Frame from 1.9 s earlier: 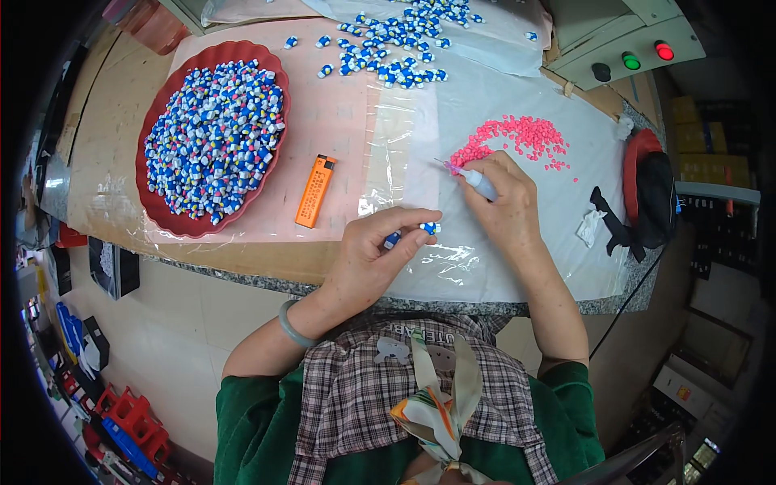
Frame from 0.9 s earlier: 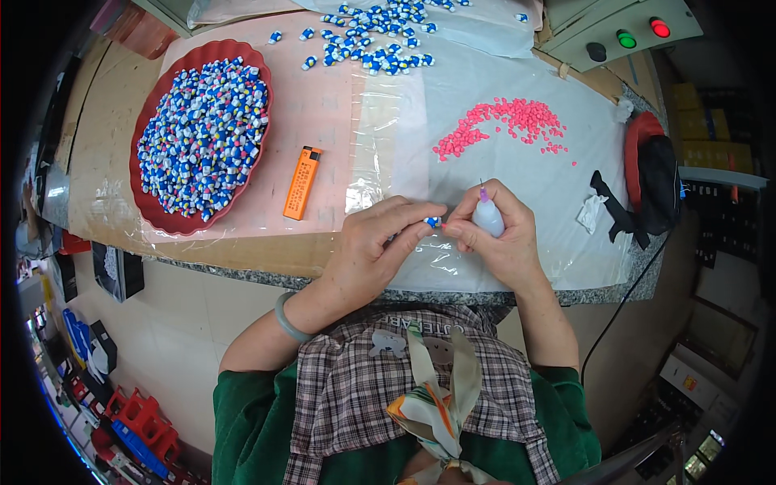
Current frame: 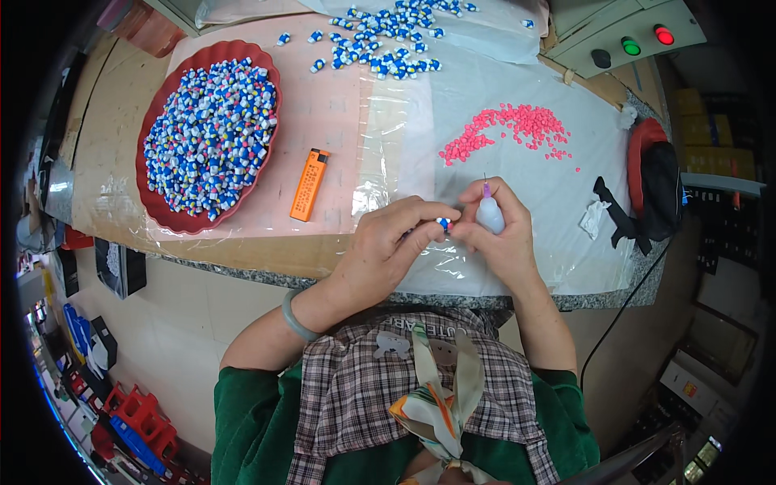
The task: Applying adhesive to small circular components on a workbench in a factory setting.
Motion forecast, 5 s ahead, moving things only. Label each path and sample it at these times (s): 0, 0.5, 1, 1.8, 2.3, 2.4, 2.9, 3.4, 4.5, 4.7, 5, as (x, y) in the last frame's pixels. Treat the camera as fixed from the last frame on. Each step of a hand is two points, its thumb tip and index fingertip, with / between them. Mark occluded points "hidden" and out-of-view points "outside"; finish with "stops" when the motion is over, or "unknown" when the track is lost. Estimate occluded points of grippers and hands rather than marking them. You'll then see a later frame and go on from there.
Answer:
glue bottle with purple nozzle: (490, 213) (500, 215) (491, 208) (504, 202) (513, 206) (516, 202) (522, 199) (521, 226) (507, 235) (523, 226) (518, 191)
bunch of blue and white figurines: hidden hidden (377, 105) (389, 176) (398, 225) (400, 235) (404, 216) (400, 222) (397, 227) (395, 226) (389, 225)
small blue and white figurine: hidden (406, 76) (408, 106) (415, 202) (432, 218) (431, 218) (431, 214) (433, 216) (435, 220) (433, 218) (425, 217)
left hand: (437, 228)/(447, 212) (407, 91)/(411, 76) (408, 112)/(402, 102) (400, 200)/(422, 190) (419, 206)/(435, 205) (418, 203)/(435, 208) (425, 218)/(437, 209) (428, 228)/(435, 209) (428, 233)/(433, 212) (425, 232)/(431, 211) (421, 231)/(424, 210)
right hand: (453, 224)/(465, 200) (471, 217)/(474, 211) (465, 212)/(468, 204) (498, 204)/(494, 185) (509, 206)/(511, 187) (513, 200)/(518, 182) (527, 196)/(527, 168) (528, 228)/(539, 179) (489, 242)/(523, 197) (516, 227)/(533, 190) (501, 203)/(511, 181)

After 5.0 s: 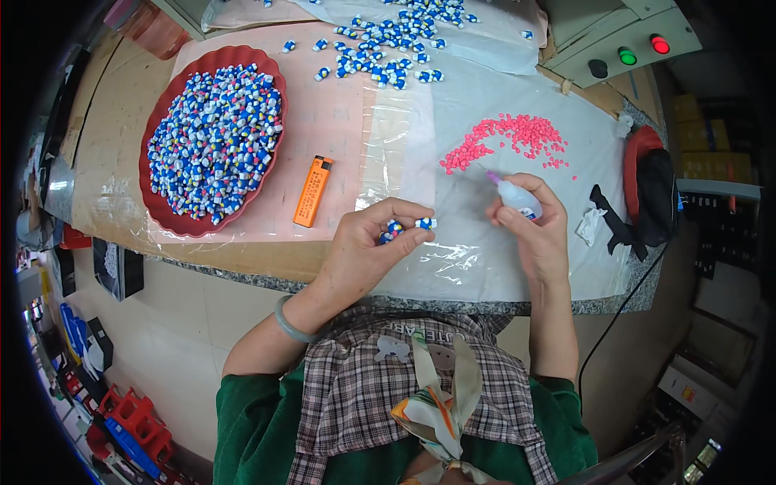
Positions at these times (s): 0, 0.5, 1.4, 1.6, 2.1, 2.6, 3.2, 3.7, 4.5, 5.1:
glue bottle with purple nozzle: (517, 198) (462, 176) (533, 169) (518, 179) (511, 179) (510, 186) (488, 230) (479, 230) (508, 214) (514, 213)
bunch of blue and white figurines: (390, 230) (396, 233) (394, 234) (396, 234) (395, 234) (395, 234) (403, 241) hidden hidden (416, 205)
small blue and white figurine: (426, 223) (429, 228) (428, 228) (428, 229) (428, 228) (428, 229) (437, 234) (438, 238) hidden hidden
small blue and white figurine: (423, 76) (423, 76) (423, 76) (423, 76) (423, 76) (423, 76) (423, 76) (423, 76) (432, 136) (439, 195)
left hand: (421, 236)/(425, 216) (424, 238)/(429, 219) (422, 240)/(428, 223) (421, 240)/(428, 222) (422, 240)/(427, 223) (422, 241)/(428, 224) (432, 243)/(441, 223) (433, 245)/(441, 226) (425, 77)/(422, 67) (444, 179)/(452, 183)
right hand: (499, 209)/(509, 187) (457, 179)/(461, 163) (512, 167)/(513, 158) (505, 178)/(506, 164) (498, 181)/(504, 169) (498, 190)/(507, 178) (453, 240)/(468, 228) (446, 240)/(459, 224) (477, 214)/(485, 211) (509, 217)/(509, 198)

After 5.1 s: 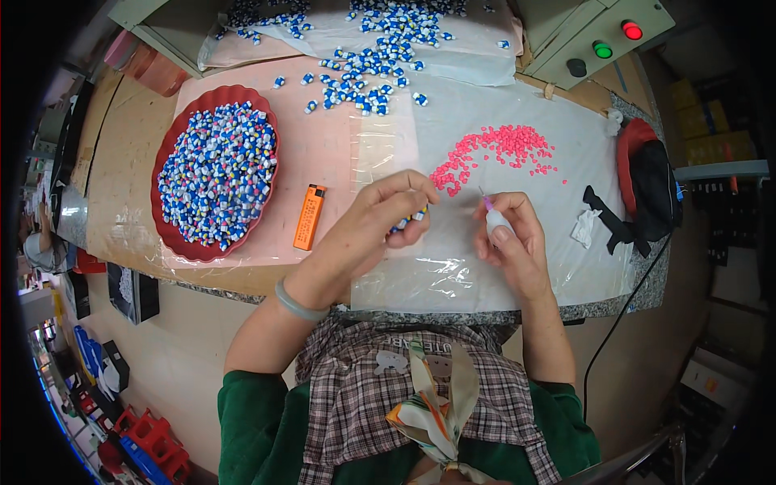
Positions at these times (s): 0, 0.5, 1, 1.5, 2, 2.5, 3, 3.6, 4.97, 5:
glue bottle with purple nozzle: (498, 223) (517, 220) (508, 245) (501, 251) (497, 253) (510, 215) (469, 200) (484, 213) (487, 225) (490, 222)
bunch of blue and white figurines: (400, 224) (390, 245) (393, 253) (393, 253) (392, 253) (385, 256) (386, 257) (385, 252) (334, 226) (305, 218)
small blue and white figurine: (420, 213) (426, 237) (433, 247) (434, 247) (433, 247) (426, 249) (427, 251) (425, 241) (367, 204) (333, 188)
left hand: (424, 198)/(433, 200) (423, 237)/(436, 229) (428, 254)/(433, 238) (427, 257)/(434, 240) (428, 256)/(433, 239) (420, 256)/(426, 241) (420, 258)/(427, 242) (420, 250)/(425, 233) (355, 211)/(357, 193) (325, 197)/(325, 179)
right hand: (493, 228)/(493, 210) (507, 222)/(518, 199) (509, 248)/(521, 200) (487, 262)/(512, 215) (488, 260)/(511, 215) (494, 222)/(505, 204) (462, 200)/(463, 187) (459, 225)/(461, 218) (450, 228)/(458, 227) (456, 226)/(464, 226)

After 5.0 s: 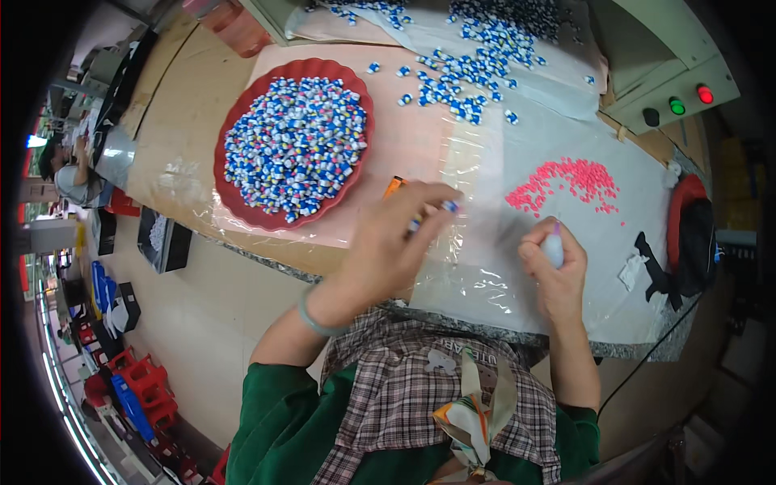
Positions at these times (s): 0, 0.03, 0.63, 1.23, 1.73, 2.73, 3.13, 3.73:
glue bottle with purple nozzle: (553, 249) (556, 247) (560, 254) (561, 257) (572, 250) (574, 268) (568, 272) (560, 274)
bunch of blue and white figurines: (416, 222) (389, 208) hidden hidden hidden hidden hidden hidden
small blue and white figurine: (451, 207) (421, 184) hidden hidden hidden hidden hidden hidden
small blue and white figurine: hidden hidden hidden (465, 170) (493, 240) (498, 252) stops
left hand: (439, 211)/(445, 195) (413, 191)/(418, 174) (448, 122)/(459, 112) (468, 179)/(472, 165) (489, 241)/(501, 227) (490, 260)/(499, 242) (494, 264)/(500, 245) (495, 265)/(501, 244)
right hand: (519, 245)/(526, 246) (524, 244)/(531, 245) (533, 250)/(541, 252) (542, 257)/(548, 243) (566, 253)/(568, 234) (582, 269)/(596, 228) (572, 275)/(590, 235) (546, 278)/(577, 241)

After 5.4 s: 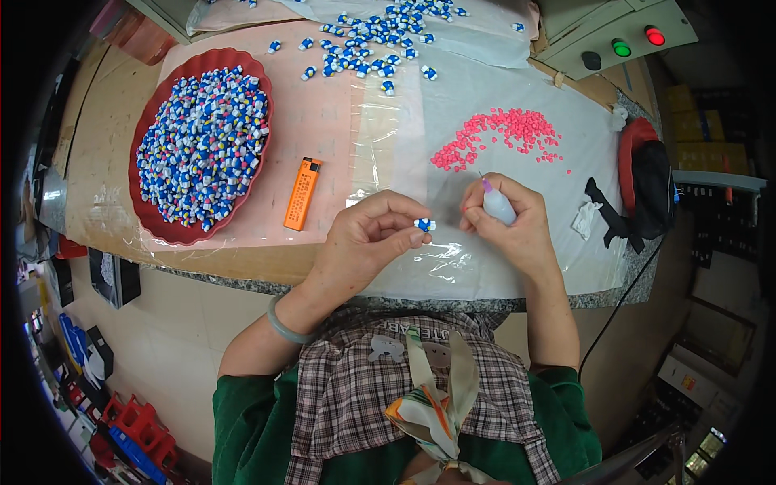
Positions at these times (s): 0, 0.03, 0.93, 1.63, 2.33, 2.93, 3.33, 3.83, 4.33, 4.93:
glue bottle with purple nozzle: (497, 205) (496, 209) (473, 224) (502, 215) (525, 208) (523, 232) (518, 237) (507, 242) (517, 197) (485, 179)
small blue and white figurine: (424, 224) (426, 225) (430, 228) hidden hidden hidden hidden (395, 241) (379, 238) (384, 240)
small blue and white figurine: (387, 87) (387, 87) (387, 87) hidden hidden (439, 224) (438, 225) (437, 227) (420, 223) (424, 226)
left hand: (419, 235)/(424, 215) (420, 235)/(425, 215) (424, 235)/(432, 216) (391, 85)/(387, 78) (430, 197)/(442, 193) (433, 231)/(446, 211) (433, 234)/(445, 213) (432, 235)/(445, 214) (416, 230)/(428, 210) (418, 234)/(432, 214)
right hand: (471, 208)/(475, 206) (468, 213)/(472, 210) (442, 226)/(456, 210) (469, 214)/(478, 208) (520, 206)/(520, 189) (528, 230)/(535, 189) (515, 240)/(532, 200) (497, 246)/(523, 207) (499, 204)/(512, 182) (474, 179)/(477, 165)

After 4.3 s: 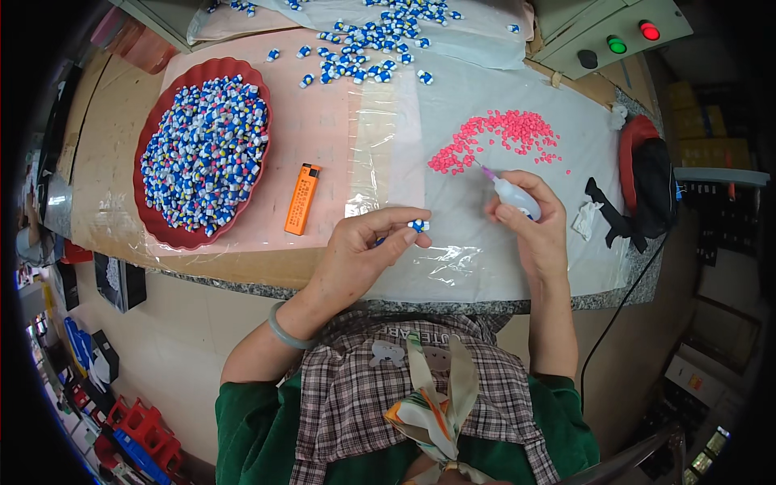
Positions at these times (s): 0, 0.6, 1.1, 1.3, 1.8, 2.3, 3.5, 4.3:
glue bottle with purple nozzle: (515, 198) (483, 181) (479, 184) (480, 183) (480, 220) (472, 224) (506, 216) (521, 216)
small blue and white figurine: (378, 241) (383, 243) (384, 242) (384, 242) (388, 244) hidden hidden (403, 222)
small blue and white figurine: (424, 76) (424, 76) (424, 76) (424, 76) (424, 76) (424, 76) (434, 83) (431, 224)
left hand: (415, 232)/(426, 213) (416, 236)/(430, 216) (416, 236)/(429, 218) (416, 236)/(429, 218) (421, 235)/(436, 215) (426, 238)/(436, 216) (433, 90)/(424, 83) (429, 230)/(439, 212)
right hand: (497, 205)/(510, 183) (472, 181)/(475, 167) (474, 186)/(476, 169) (475, 189)/(479, 173) (446, 231)/(459, 218) (439, 234)/(451, 217) (473, 217)/(483, 209) (505, 217)/(520, 184)

